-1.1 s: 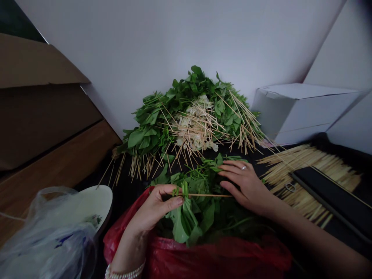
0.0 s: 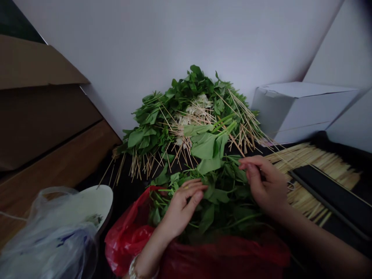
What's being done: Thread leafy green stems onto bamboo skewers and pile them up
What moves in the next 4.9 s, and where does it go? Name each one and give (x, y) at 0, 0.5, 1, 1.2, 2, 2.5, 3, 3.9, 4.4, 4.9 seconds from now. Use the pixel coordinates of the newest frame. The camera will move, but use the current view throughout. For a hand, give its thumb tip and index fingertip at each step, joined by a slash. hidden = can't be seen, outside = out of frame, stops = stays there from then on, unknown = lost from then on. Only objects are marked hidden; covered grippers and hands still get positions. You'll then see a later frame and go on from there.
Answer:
bamboo skewer with leafy greens: (224, 137) (225, 137) (222, 139) (223, 139) (191, 185) (191, 185) (191, 185) (190, 188) (222, 141) (217, 144)
leafy green stem: hidden (183, 202) (186, 199) (172, 190) (164, 198) (165, 200) (165, 200) (173, 206) (197, 136) (192, 141)
left hand: (202, 192)/(209, 190) (170, 178)/(173, 176) (178, 201)/(185, 200) (162, 179)/(164, 178) (168, 176)/(169, 173) (173, 180)/(173, 176) (174, 181)/(172, 178) unknown
right hand: (248, 166)/(239, 164) (248, 167)/(240, 165) (245, 168)/(238, 166) (246, 168)/(238, 167) (222, 195)/(209, 189) (221, 194)/(208, 188) (222, 194)/(208, 188) (223, 196)/(207, 189) (243, 166)/(235, 156) (240, 167)/(232, 158)

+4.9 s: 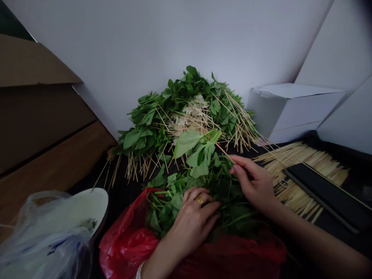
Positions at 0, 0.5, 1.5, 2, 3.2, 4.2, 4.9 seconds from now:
bamboo skewer with leafy greens: (213, 144) (218, 143) (191, 181) (191, 183) (190, 183) (197, 168) (202, 158)
leafy green stem: hidden (188, 203) (172, 198) (171, 202) (169, 203) (180, 173) (180, 164)
left hand: (218, 215)/(225, 207) (177, 179)/(185, 179) (174, 179)/(173, 176) (174, 181)/(174, 177) (172, 180)/(170, 176) (176, 187)/(179, 178) (157, 176)/(168, 167)
right hand: (237, 167)/(228, 158) (239, 169)/(232, 160) (222, 188)/(212, 185) (222, 189)/(211, 185) (222, 189)/(210, 185) (227, 179)/(217, 174) (234, 175)/(225, 169)

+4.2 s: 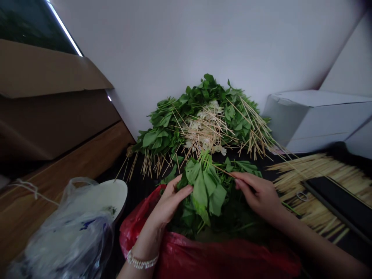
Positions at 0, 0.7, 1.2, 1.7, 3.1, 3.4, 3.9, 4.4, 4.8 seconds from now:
bamboo skewer with leafy greens: (210, 169) (216, 160) (202, 190) (185, 165) (175, 105) stops
leafy green stem: (194, 172) (195, 164) hidden hidden hidden hidden hidden hidden hidden
small leafy green sprig: hidden hidden hidden hidden hidden (195, 207) (211, 179) (209, 181) (210, 183)
left hand: (190, 184)/(192, 177) (174, 172)/(182, 166) (197, 199)/(194, 183) unknown
right hand: (239, 182)/(230, 177) (247, 179)/(238, 173) (239, 197)/(226, 189) (247, 180)/(236, 173) (207, 116)/(204, 109) (200, 205)/(209, 204) (212, 179)/(215, 184) (208, 188)/(213, 190) (209, 190)/(211, 193)

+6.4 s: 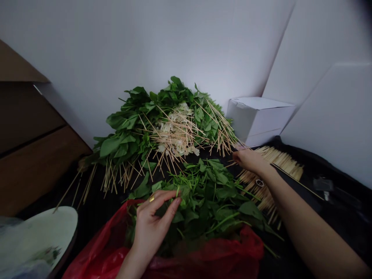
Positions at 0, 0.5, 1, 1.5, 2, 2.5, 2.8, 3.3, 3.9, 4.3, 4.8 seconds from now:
small leafy green sprig: (183, 192) (176, 199) (176, 199) (174, 191) hidden hidden hidden hidden hidden hidden hidden
bamboo skewer: (256, 158) (232, 156) (221, 184) (227, 183) (235, 178) (233, 178) (235, 178) (228, 180) (222, 188) (222, 180) (231, 175)
bare green stem: hidden hidden hidden hidden hidden hidden (157, 195) (150, 190) (169, 203) (174, 221) (182, 244)
left hand: (178, 200)/(181, 196) (170, 193)/(173, 189) (171, 195)/(170, 189) (163, 190)/(164, 187) (162, 190)/(158, 200) (148, 195)/(150, 192) (148, 195)/(149, 195) (134, 182)/(132, 184) (160, 195)/(158, 193) (171, 192)/(181, 199) (187, 254)/(192, 244)
right hand: (235, 158)/(234, 161) (213, 162)/(207, 161) (201, 193)/(182, 187) (202, 186)/(186, 181) (203, 180)/(195, 174) (202, 181)/(194, 177) (202, 181)/(194, 177) (200, 183)/(192, 177) (193, 196)/(189, 188) (197, 182)/(196, 179) (198, 177)/(199, 171)

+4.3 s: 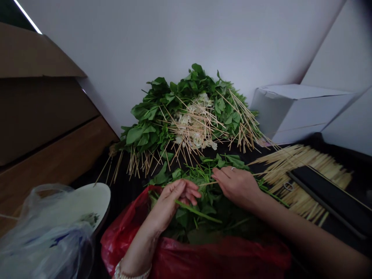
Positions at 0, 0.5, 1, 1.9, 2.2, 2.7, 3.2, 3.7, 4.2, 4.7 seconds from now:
bamboo skewer: (243, 177) (255, 173) (255, 181) (243, 187) (242, 187) (244, 190) (260, 170) (238, 184) (239, 186) (239, 188)
bare green stem: (192, 210) (198, 232) (183, 189) (188, 192) (189, 193) (191, 192) (234, 168) (203, 199) (206, 203) (213, 195)
left hand: (190, 182)/(199, 190) (202, 242)/(208, 234) (184, 181)/(186, 176) (191, 186)/(192, 180) (194, 188)/(194, 181) (196, 190)/(196, 186) (200, 191)/(205, 184) (208, 207)/(214, 193) (207, 206)/(216, 196) (194, 190)/(201, 180)
right hand: (215, 176)/(214, 173) (217, 171)/(218, 165) (226, 177)/(212, 169) (219, 185)/(205, 178) (219, 187)/(205, 179) (213, 192)/(205, 183) (240, 157)/(231, 153) (212, 183)/(209, 184) (212, 187)/(212, 188) (219, 186)/(207, 183)

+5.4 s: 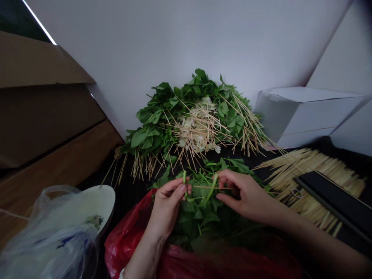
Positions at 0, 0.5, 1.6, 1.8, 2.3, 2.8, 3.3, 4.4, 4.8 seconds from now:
bamboo skewer: (238, 189) (234, 190) (234, 189) (234, 189) (234, 190) (234, 192) (248, 178) (236, 184) (236, 184)
bare green stem: (212, 191) (204, 187) (205, 185) (205, 185) (204, 186) (206, 185) (221, 170) (212, 205) (212, 205)
leafy green stem: (189, 200) (192, 204) (194, 205) (194, 205) (194, 205) (196, 207) (203, 196) (208, 211) (206, 211)
left hand: (187, 185)/(187, 179) (186, 186)/(186, 180) (182, 183)/(183, 177) (183, 183)/(184, 177) (184, 184)/(184, 180) (189, 185)/(191, 185) (190, 185)/(194, 180) (191, 187)/(184, 170) (190, 186)/(187, 179)
right hand: (219, 193)/(215, 185) (221, 190)/(207, 183) (222, 189)/(208, 181) (222, 188)/(208, 181) (222, 189)/(208, 182) (220, 192)/(206, 186) (234, 175)/(222, 170) (224, 184)/(213, 182) (224, 184)/(213, 182)

